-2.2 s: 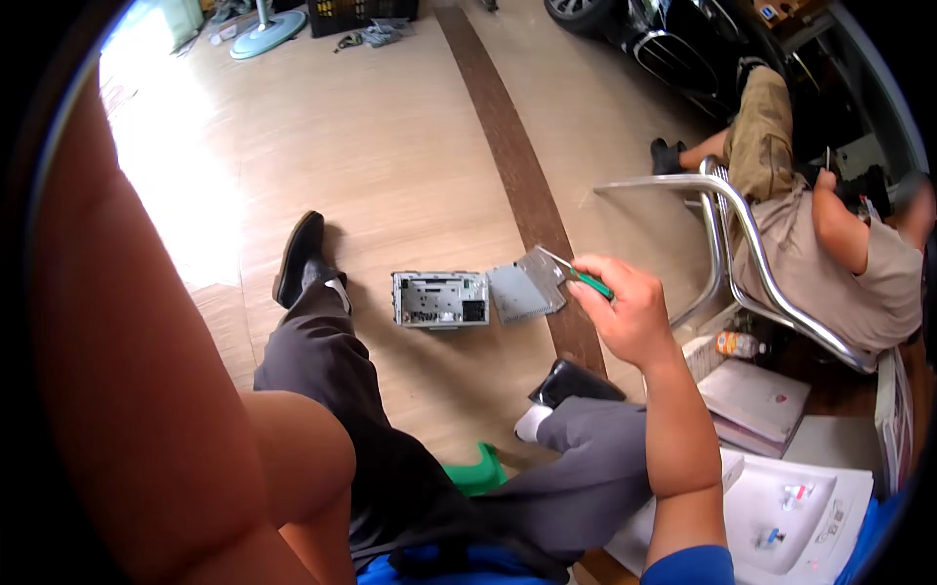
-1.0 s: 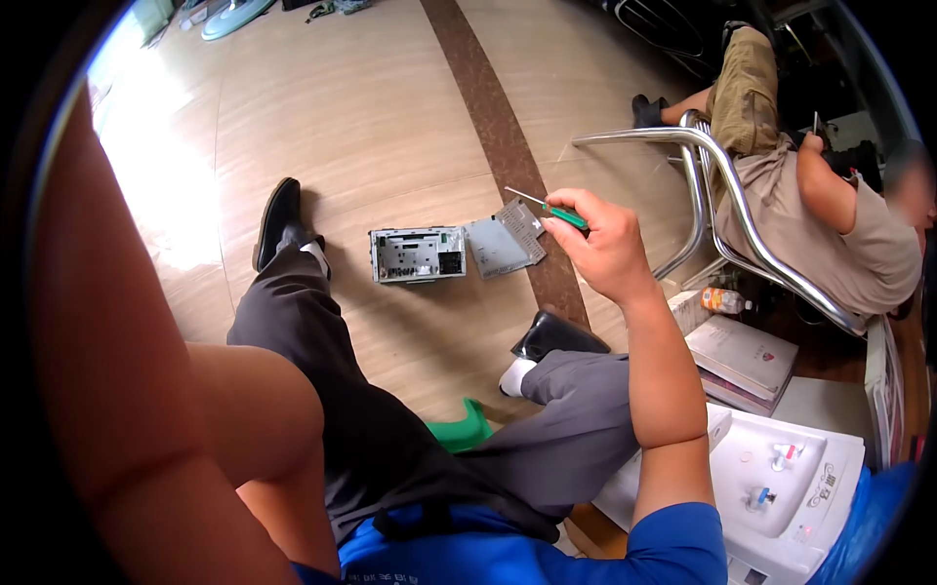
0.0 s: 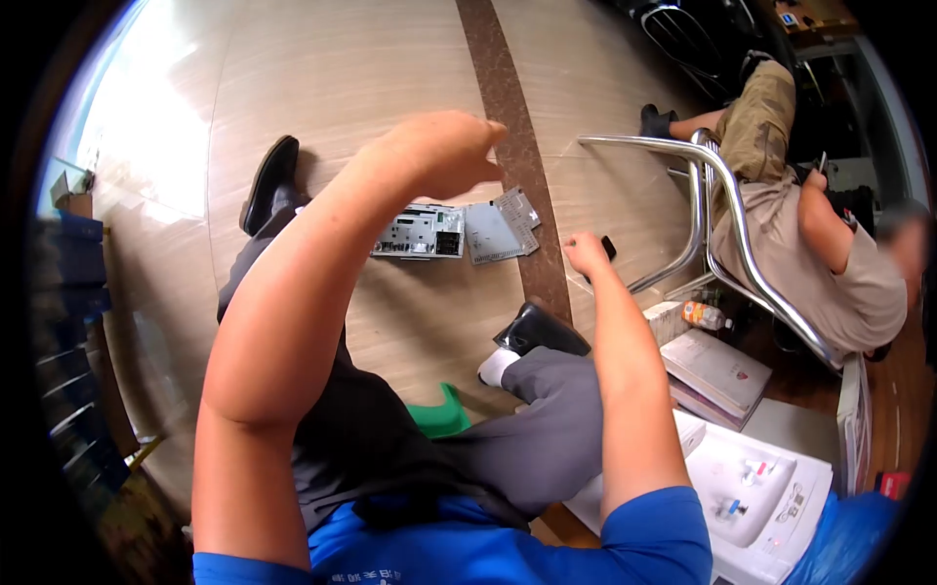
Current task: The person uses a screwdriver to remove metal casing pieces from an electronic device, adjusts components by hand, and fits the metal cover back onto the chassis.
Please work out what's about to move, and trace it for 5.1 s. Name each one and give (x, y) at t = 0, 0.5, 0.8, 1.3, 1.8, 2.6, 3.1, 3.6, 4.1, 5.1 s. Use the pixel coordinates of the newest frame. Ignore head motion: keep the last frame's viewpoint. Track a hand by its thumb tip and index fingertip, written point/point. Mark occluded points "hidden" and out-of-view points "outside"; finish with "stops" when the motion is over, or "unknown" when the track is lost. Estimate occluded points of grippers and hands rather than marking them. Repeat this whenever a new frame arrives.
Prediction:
green-handled screwdriver: hidden hidden hidden hidden hidden (582, 197) (515, 174) hidden hidden hidden
perforated metal cover plate: (518, 218) (518, 218) (518, 211) (524, 204) (509, 192) (462, 152) (448, 147) (413, 213) (414, 227) (418, 231)
left hand: (494, 174)/(493, 133) (459, 168)/(462, 136) (459, 170)/(462, 138) (462, 170)/(466, 140) (439, 160)/(436, 137) (406, 119)/(409, 124) (412, 121)/(410, 125) (407, 124)/(384, 124) (431, 164)/(420, 154) (436, 163)/(421, 152)
right hand: (563, 245)/(566, 242) (527, 249)/(536, 245) (523, 247)/(533, 238) (522, 238)/(537, 223) (552, 221)/(533, 219) (548, 192)/(564, 166) (493, 186)/(514, 140) (460, 227)/(466, 200) (448, 224)/(451, 206) (451, 227)/(455, 205)

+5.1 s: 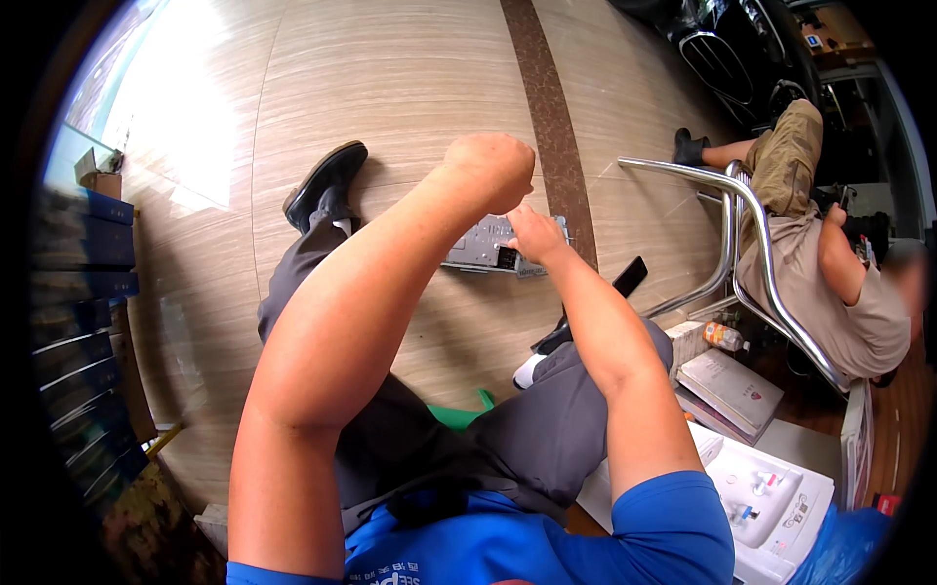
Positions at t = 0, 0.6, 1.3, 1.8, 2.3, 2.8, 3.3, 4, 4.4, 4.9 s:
left hand: (523, 189)/(507, 176) (523, 190)/(510, 181) (524, 192)/(509, 176) (522, 194)/(511, 181) (525, 197)/(510, 180) (527, 197)/(513, 179) (521, 193)/(510, 181) (523, 195)/(510, 181) (516, 189)/(513, 156) (504, 224)/(501, 190)
right hand: (510, 242)/(515, 222) (505, 244)/(514, 223) (504, 241)/(510, 221) (498, 239)/(507, 221) (514, 227)/(514, 216) (526, 235)/(527, 224) (526, 235)/(528, 225) (524, 237)/(529, 228) (541, 226)/(551, 219) (617, 247)/(623, 232)

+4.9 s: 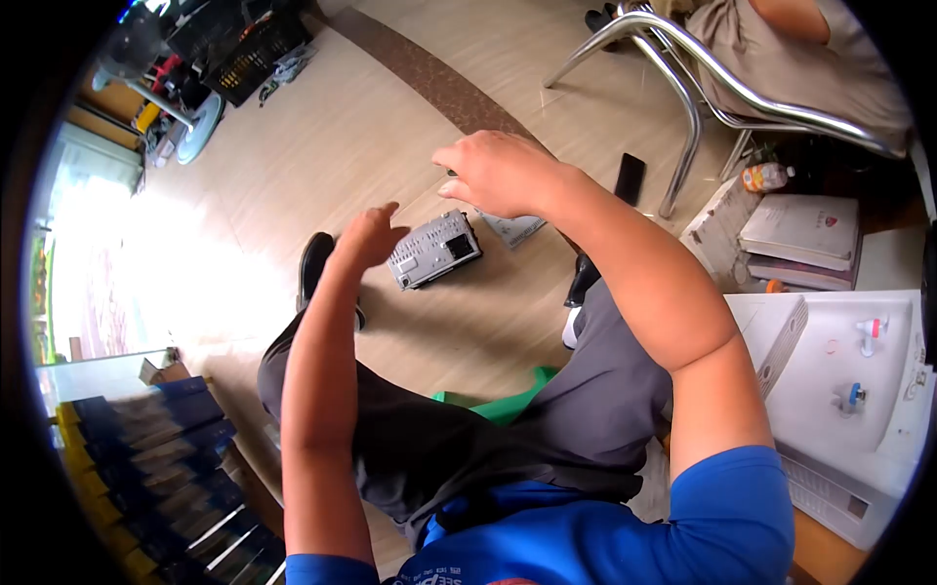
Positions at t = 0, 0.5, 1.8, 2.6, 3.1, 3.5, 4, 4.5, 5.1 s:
green-handled screwdriver: (451, 173) hidden (489, 163) (496, 149) hidden hidden hidden hidden hidden
left hand: (406, 231)/(393, 206) (400, 261)/(375, 275) (420, 265)/(406, 270) (430, 181)/(406, 141) (436, 200)/(425, 174) (400, 203)/(393, 179) (384, 210)/(380, 187) (396, 214)/(389, 194) (399, 221)/(393, 199)
right hand: (450, 191)/(456, 170) (476, 176)/(486, 159) (489, 181)/(496, 163) (485, 163)/(491, 155) (544, 216)/(547, 216) (542, 230)/(544, 230) (532, 223)/(533, 223) (510, 222)/(512, 216) (518, 219)/(517, 215)

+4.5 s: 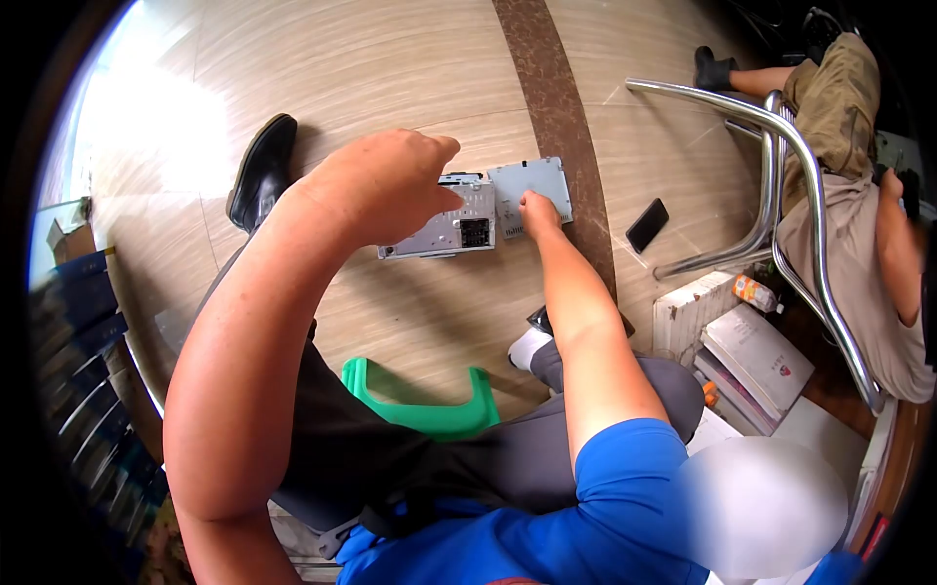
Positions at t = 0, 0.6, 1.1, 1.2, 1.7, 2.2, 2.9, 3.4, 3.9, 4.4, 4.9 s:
green-handled screwdriver: hidden hidden (558, 126) (580, 136) hidden hidden hidden (672, 251) (672, 287) (665, 276) (725, 282)
left hand: (443, 200)/(439, 152) (439, 208)/(437, 160) (525, 141)/(499, 93) (557, 118)/(529, 105) (591, 184)/(552, 199) (549, 149)/(522, 168) (564, 187)/(545, 196) (534, 178)/(532, 178) (497, 147)/(495, 148) (453, 142)/(459, 132) (442, 224)/(442, 218)
right hand: (519, 208)/(523, 203) (529, 210)/(528, 204) (540, 116)/(541, 111) (560, 132)/(555, 122) (586, 215)/(590, 195) (558, 182)/(586, 154) (623, 232)/(649, 188) (657, 254)/(676, 217) (635, 292)/(664, 268) (637, 285)/(664, 273) (710, 299)/(724, 278)

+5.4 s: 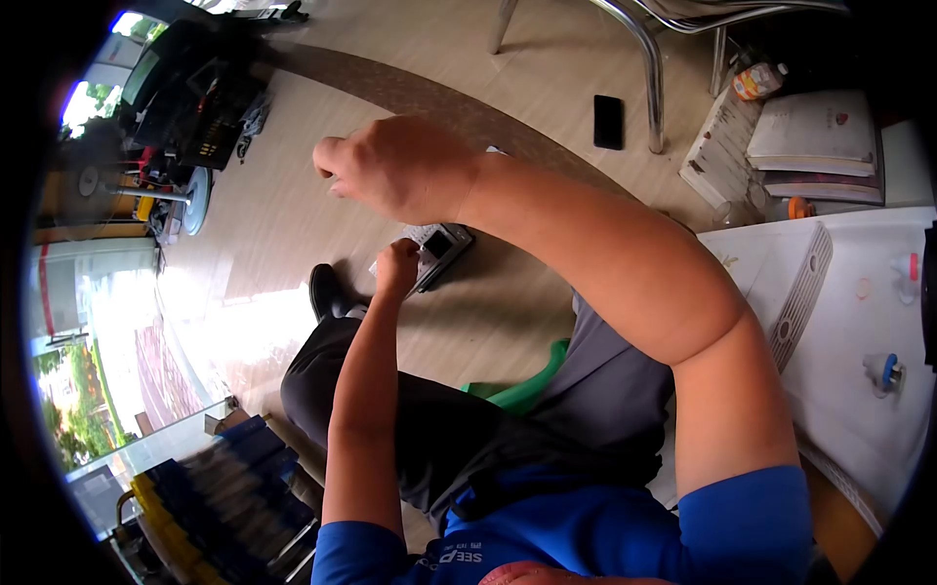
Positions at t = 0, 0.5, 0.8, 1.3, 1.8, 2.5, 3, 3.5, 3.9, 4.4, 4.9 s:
left hand: (416, 255)/(416, 247) (422, 246)/(424, 242) (423, 251)/(424, 246) (421, 250)/(420, 244) (422, 249)/(421, 246) (420, 247)/(418, 246) (423, 245)/(419, 246) (417, 246)/(417, 245) (420, 247)/(419, 246) (421, 246)/(415, 244) (395, 239)/(391, 239)
right hand: (341, 188)/(347, 172) (349, 184)/(358, 168) (350, 187)/(367, 169) (350, 190)/(366, 171) (349, 191)/(362, 172) (352, 188)/(366, 174) (349, 189)/(366, 174) (355, 187)/(366, 181) (355, 187)/(366, 181) (349, 194)/(366, 178) (349, 200)/(356, 180)

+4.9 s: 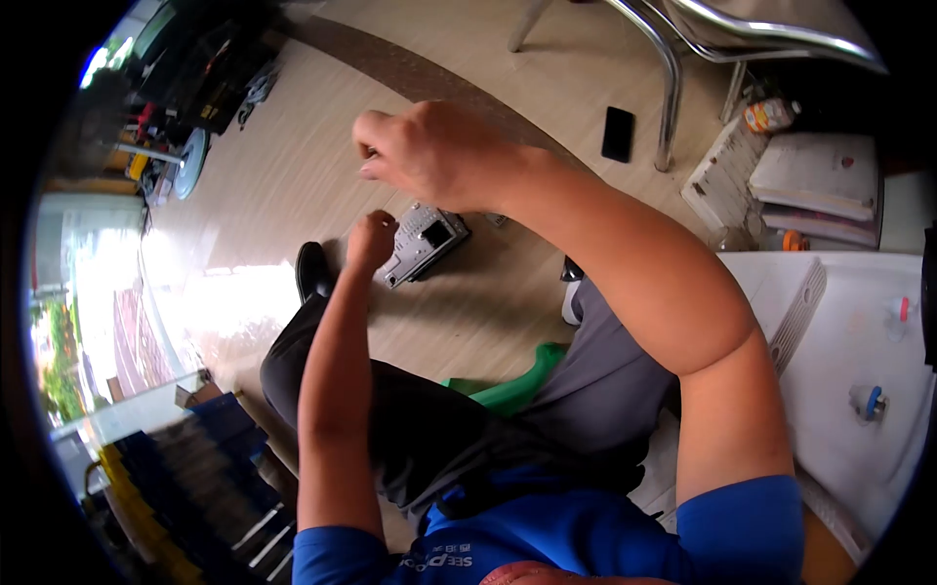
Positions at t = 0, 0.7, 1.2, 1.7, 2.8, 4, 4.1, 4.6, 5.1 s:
green-handled screwdriver: hidden (387, 229) (390, 240) hidden (394, 242) (390, 248) (393, 244) stops
left hand: (395, 224)/(390, 223) (334, 231)/(329, 220) (311, 237)/(307, 229) (313, 236)/(314, 229) (318, 235)/(313, 225) (319, 236)/(314, 225) (319, 235)/(316, 227) (330, 239)/(325, 239) (376, 285)/(383, 263)
right hand: (370, 174)/(381, 154) (390, 233)/(386, 228) (394, 241)/(390, 235) unknown

